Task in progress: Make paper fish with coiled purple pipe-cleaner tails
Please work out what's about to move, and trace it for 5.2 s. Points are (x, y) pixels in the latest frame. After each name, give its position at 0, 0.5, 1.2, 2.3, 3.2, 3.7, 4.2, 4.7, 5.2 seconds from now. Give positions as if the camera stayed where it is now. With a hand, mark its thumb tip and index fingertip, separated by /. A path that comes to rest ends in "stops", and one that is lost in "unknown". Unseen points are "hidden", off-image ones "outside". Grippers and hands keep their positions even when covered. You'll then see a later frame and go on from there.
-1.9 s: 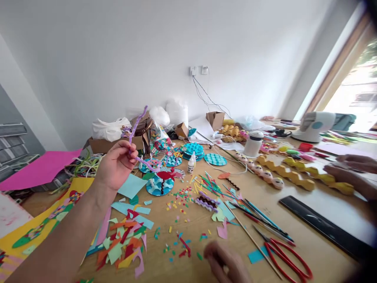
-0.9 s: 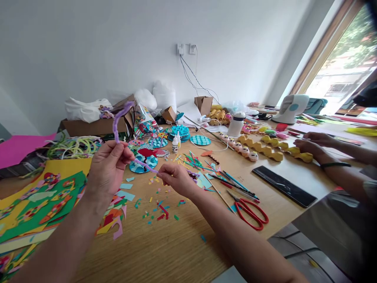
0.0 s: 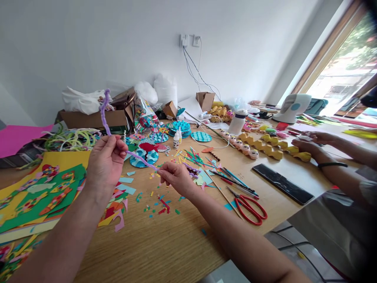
purple twisted pipe cleaner: (114, 143) (114, 142) (112, 144) (122, 143) (137, 151) (145, 158) (150, 164) (152, 168) (153, 169)
left hand: (116, 138)/(118, 138) (119, 139)/(120, 140) (111, 138)/(111, 138) (127, 139)/(126, 143) (142, 152)/(138, 152) (145, 151)/(140, 154) (148, 160)/(144, 162) (143, 162)/(142, 165) (143, 162)/(142, 165)
right hand: (157, 172)/(160, 177) (154, 182)/(153, 186) (161, 171)/(163, 175) (159, 175)/(158, 182) (140, 169)/(144, 176) (157, 171)/(158, 178) (150, 172)/(152, 179) (154, 172)/(153, 175) (154, 172)/(155, 175)

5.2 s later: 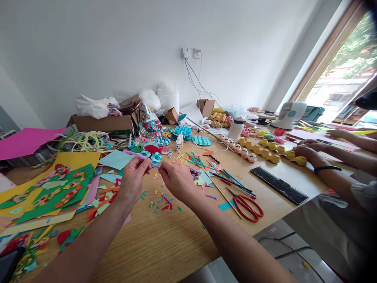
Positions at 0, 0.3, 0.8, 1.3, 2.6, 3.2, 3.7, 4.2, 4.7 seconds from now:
purple twisted pipe cleaner: (158, 167) (160, 166) (161, 167) (159, 167) (158, 163) (161, 168) (160, 168) (181, 177) (198, 218)
left hand: (151, 160)/(150, 163) (155, 164)/(153, 164) (156, 164)/(154, 166) (159, 165)/(156, 168) (149, 159)/(149, 160) (151, 161)/(150, 162) (148, 161)/(145, 163) (145, 159)/(145, 161) (148, 183)/(149, 184)
right hand: (160, 169)/(160, 173) (162, 168)/(163, 173) (162, 169)/(161, 171) (161, 169)/(162, 175) (157, 165)/(156, 168) (159, 169)/(159, 174) (160, 170)/(163, 174) (162, 169)/(163, 175) (169, 199)/(166, 202)

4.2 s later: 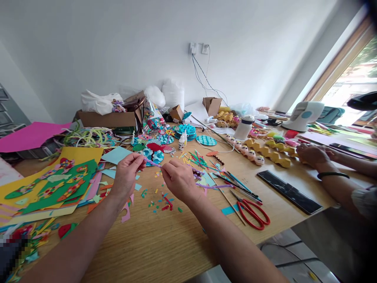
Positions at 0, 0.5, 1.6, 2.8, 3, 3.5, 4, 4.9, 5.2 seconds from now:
purple twisted pipe cleaner: (183, 178) (198, 224) (191, 244) (149, 208) (149, 208) (149, 208) (148, 211) (147, 210) (148, 206)
left hand: (146, 157)/(145, 160) (146, 184)/(148, 184) (143, 202)/(141, 202) (138, 201)/(139, 214) (141, 203)/(139, 214) (138, 203)/(143, 204) (137, 203)/(140, 202) (135, 204)/(137, 211) (134, 204)/(137, 199)
right hand: (163, 168)/(164, 175) (168, 201)/(165, 204) (156, 207)/(154, 211) (152, 208)/(150, 212) (153, 208)/(150, 214) (152, 207)/(152, 214) (151, 211)/(150, 217) (147, 212)/(151, 220) (148, 208)/(152, 212)

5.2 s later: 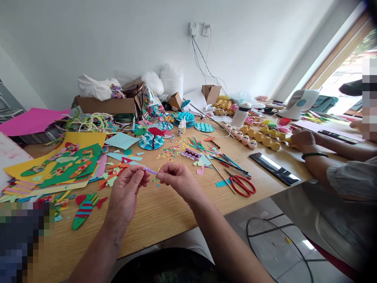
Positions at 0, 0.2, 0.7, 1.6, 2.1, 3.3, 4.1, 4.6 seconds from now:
purple twisted pipe cleaner: (156, 173) (153, 176) (150, 176) (178, 209) (174, 210) (173, 197) (170, 200) (151, 177)
left hand: (144, 171)/(146, 168) (146, 171)/(146, 173) (143, 169)/(142, 172) (143, 175)/(142, 181) (142, 174)/(142, 176) (134, 169)/(133, 172) (130, 166)/(129, 170) (143, 174)/(145, 171)
right hand: (156, 174)/(159, 178) (154, 178)/(157, 182) (151, 178)/(154, 183) (152, 185)/(153, 187) (145, 182)/(148, 183) (147, 182)/(147, 183) (146, 185)/(149, 190) (149, 179)/(152, 185)

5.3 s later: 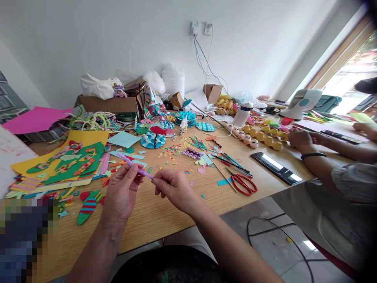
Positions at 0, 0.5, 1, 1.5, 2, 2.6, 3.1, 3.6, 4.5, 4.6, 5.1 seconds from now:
purple twisted pipe cleaner: (151, 178) (156, 185) (156, 187) (153, 180) (149, 178) (146, 174) (145, 171) (137, 167) (131, 160) stops
left hand: (139, 167)/(140, 167) (136, 166)/(134, 166) (130, 164)/(128, 165) (121, 159)/(121, 159) (150, 172)/(150, 174) (142, 165)/(142, 167) (149, 173)/(148, 174) (143, 167)/(140, 171) (145, 168)/(143, 169) (145, 167)/(142, 171) (146, 169)/(145, 172)
right hand: (154, 181)/(156, 192) (154, 184)/(155, 193) (154, 186)/(155, 194) (156, 184)/(155, 186) (154, 183)/(152, 188) (154, 180)/(153, 186) (155, 179)/(156, 187) (156, 181)/(156, 189) (156, 179)/(155, 184) (156, 180)/(153, 183) (152, 182)/(150, 186)

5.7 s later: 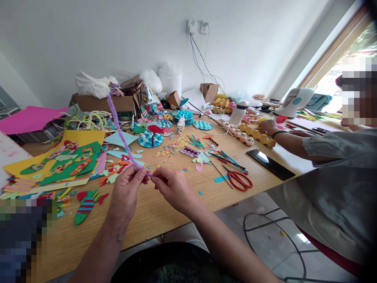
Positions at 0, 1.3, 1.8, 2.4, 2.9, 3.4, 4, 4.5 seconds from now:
purple twisted pipe cleaner: (130, 154) (128, 154) (120, 152) (123, 158) (121, 152) (111, 150) (112, 157) (106, 153)
left hand: (147, 170)/(148, 173) (145, 168)/(146, 171) (141, 166)/(142, 169) (141, 166)/(143, 165) (142, 168)/(143, 169) (144, 171)/(144, 170) (141, 167)/(138, 168) (139, 166)/(136, 168)

